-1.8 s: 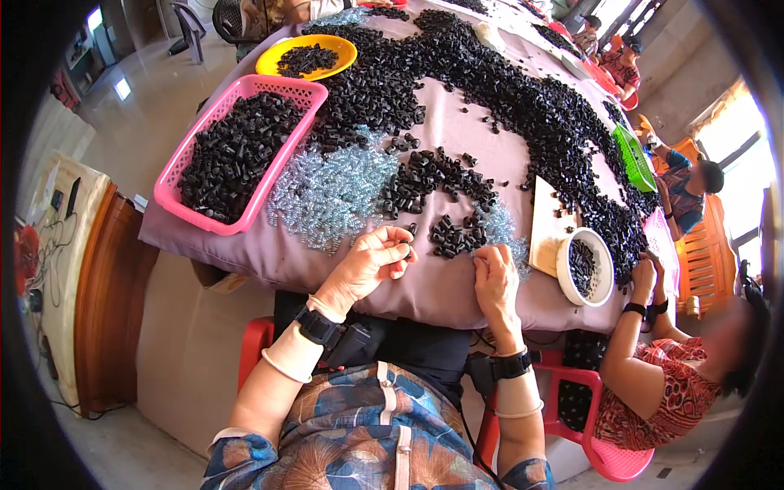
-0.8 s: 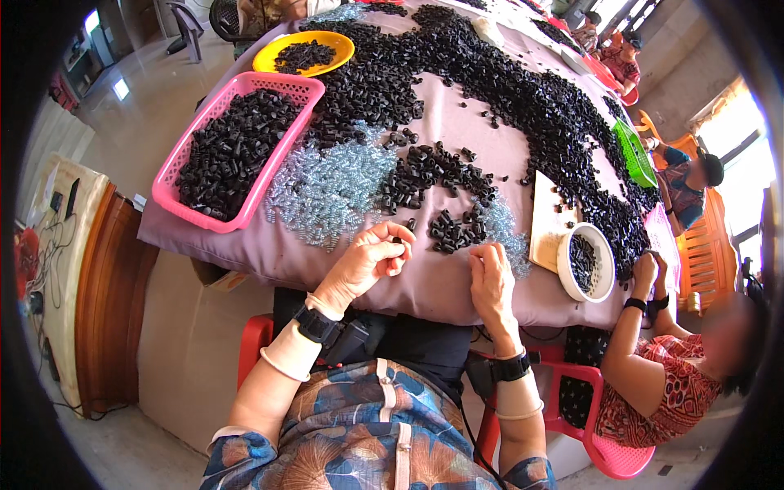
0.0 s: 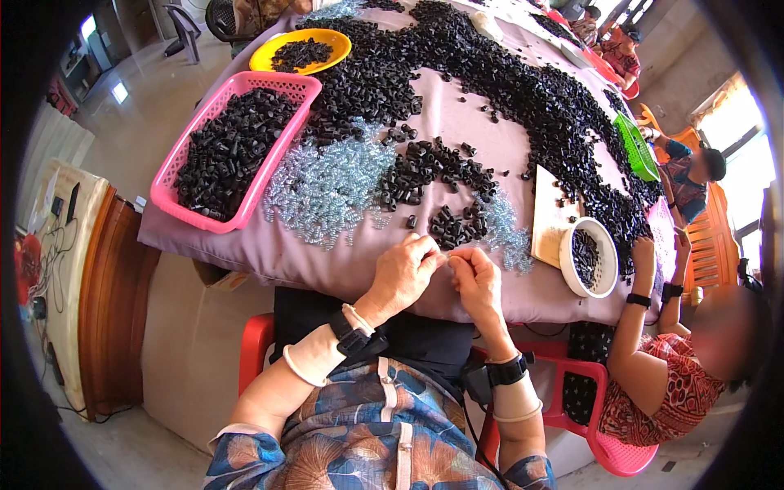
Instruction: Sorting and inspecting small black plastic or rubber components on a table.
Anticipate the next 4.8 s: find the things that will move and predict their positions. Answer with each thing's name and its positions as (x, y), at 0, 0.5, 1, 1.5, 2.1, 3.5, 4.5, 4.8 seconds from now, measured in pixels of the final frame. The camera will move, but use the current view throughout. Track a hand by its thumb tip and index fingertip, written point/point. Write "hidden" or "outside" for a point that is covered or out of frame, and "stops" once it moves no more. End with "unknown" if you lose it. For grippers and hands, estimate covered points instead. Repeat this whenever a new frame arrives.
left hand: (439, 255)/(431, 255) (436, 249)/(429, 252) (379, 219)/(387, 199) (322, 161)/(320, 147) (415, 230)/(413, 215) (408, 233)/(404, 227) (411, 239)/(416, 232) (411, 241)/(415, 235)
right hand: (454, 259)/(451, 257) (439, 262)/(439, 255) (451, 253)/(449, 251) (447, 252)/(447, 247) (446, 253)/(446, 248) (438, 255)/(439, 249) unknown

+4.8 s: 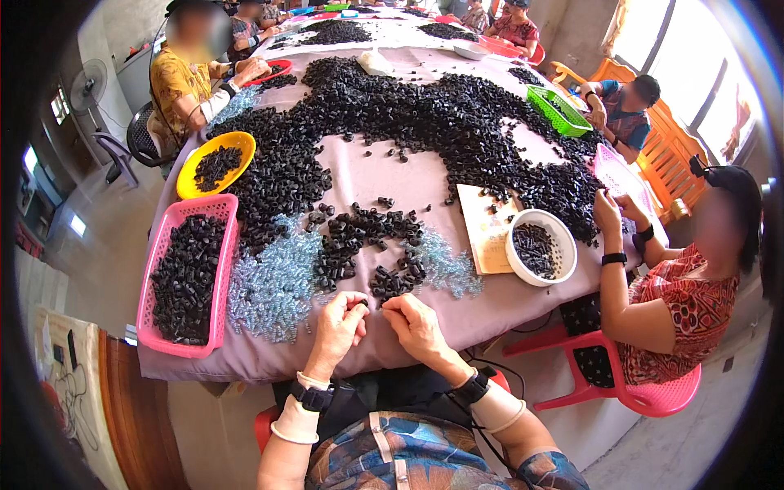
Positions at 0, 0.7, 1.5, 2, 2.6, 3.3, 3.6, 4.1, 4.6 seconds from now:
right hand: (390, 313)/(390, 307) (389, 315)/(388, 310) (374, 314)/(377, 310) (367, 312)/(367, 308) (363, 245)/(355, 233) (390, 259)/(386, 253) (380, 257)/(371, 252) (382, 302)/(375, 297) (370, 312)/(370, 306)

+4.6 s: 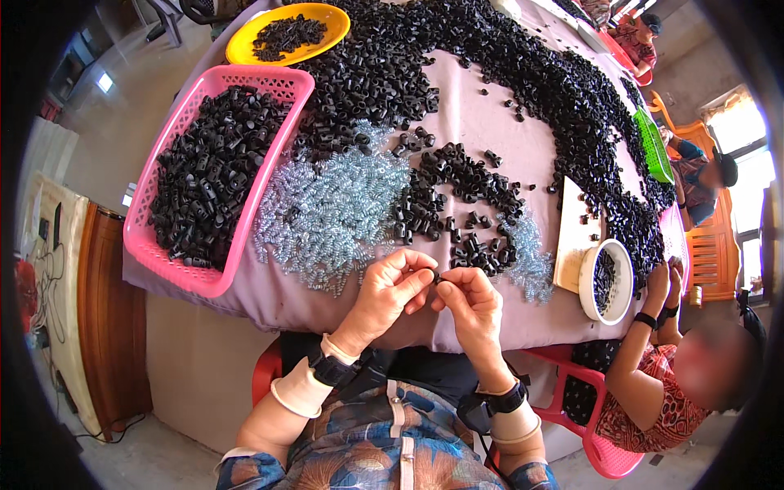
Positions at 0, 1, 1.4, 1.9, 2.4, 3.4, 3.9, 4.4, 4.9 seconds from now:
left hand: (429, 271)/(434, 266) (427, 277)/(433, 262) (425, 274)/(427, 258) (427, 280)/(427, 261) (428, 273)/(430, 252) (422, 267)/(433, 256) (423, 269)/(430, 269) (436, 286)/(439, 283) (432, 280)/(437, 278)
right hand: (441, 287)/(442, 278) (423, 290)/(430, 266) (419, 296)/(422, 265) (420, 294)/(420, 274) (423, 290)/(421, 264) (287, 212)/(292, 151) (508, 278)/(509, 276) (500, 277)/(504, 275) (452, 246)/(455, 238)

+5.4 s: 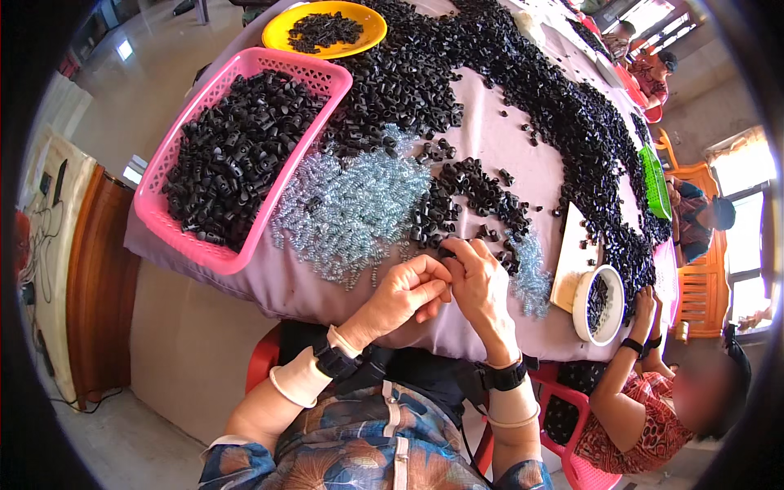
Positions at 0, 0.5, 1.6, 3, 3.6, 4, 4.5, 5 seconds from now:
small black plastic cap: (445, 252) (446, 262) (442, 270) stops
small black plastic insert: hidden hidden hidden hidden hidden (466, 240) (452, 273) (449, 278)
left hand: (443, 283)/(448, 281) (442, 281)/(447, 280) (434, 267)/(439, 265) (439, 276)/(447, 274) (435, 270)/(444, 265) (435, 269)/(442, 264) (437, 272)/(443, 268) (438, 275)/(444, 271)
right hand: (452, 261)/(450, 245) (450, 269)/(450, 257) (455, 289)/(455, 279) (445, 280)/(452, 280) (458, 225)/(459, 216) (462, 245)/(466, 240) (455, 278)/(450, 265) (451, 284)/(452, 277)

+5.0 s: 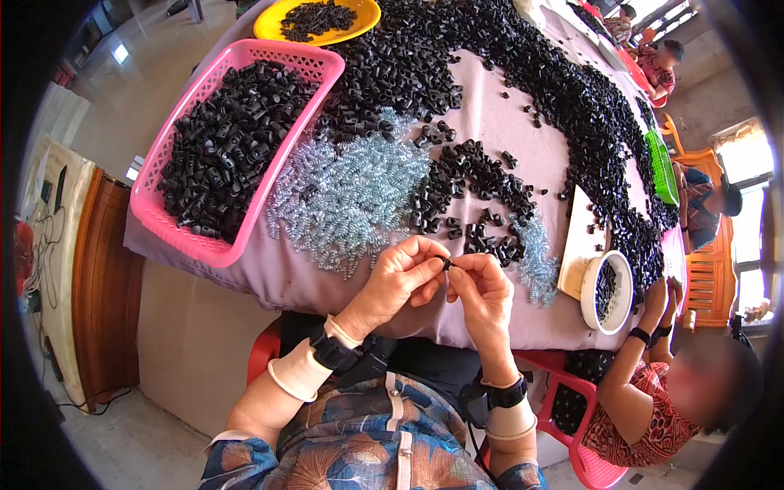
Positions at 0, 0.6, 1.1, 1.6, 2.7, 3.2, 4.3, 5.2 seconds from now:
right hand: (452, 270)/(453, 263) (445, 280)/(452, 274) (441, 281)/(450, 279) (440, 281)/(450, 273) (445, 279)/(451, 273) (442, 282)/(451, 275) (425, 285)/(432, 257) (430, 280)/(434, 252)

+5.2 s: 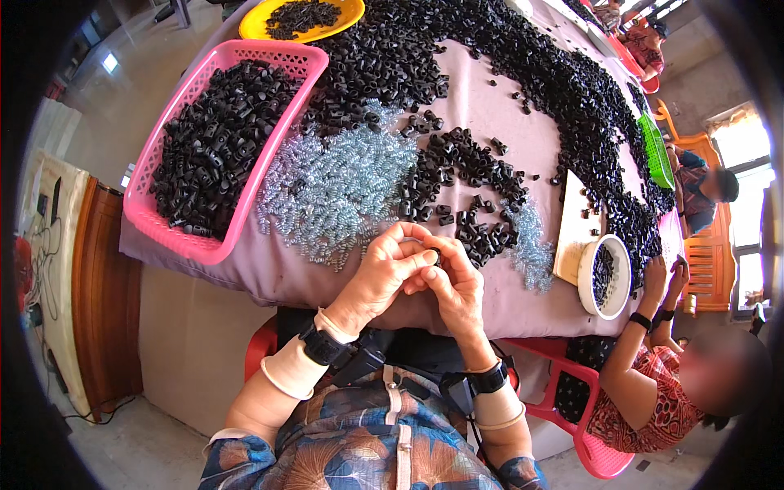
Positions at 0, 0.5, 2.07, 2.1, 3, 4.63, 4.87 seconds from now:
left hand: (430, 251)/(430, 239) (430, 255)/(429, 242) (422, 248)/(425, 226) (421, 248)/(424, 225) (423, 244)/(428, 232) (429, 245)/(438, 248) (429, 244)/(439, 249)
right hand: (422, 270)/(425, 241) (424, 266)/(425, 251) (418, 264)/(419, 243) (418, 264)/(418, 243) (428, 260)/(441, 251) (434, 266)/(439, 262) (433, 263)/(440, 261)

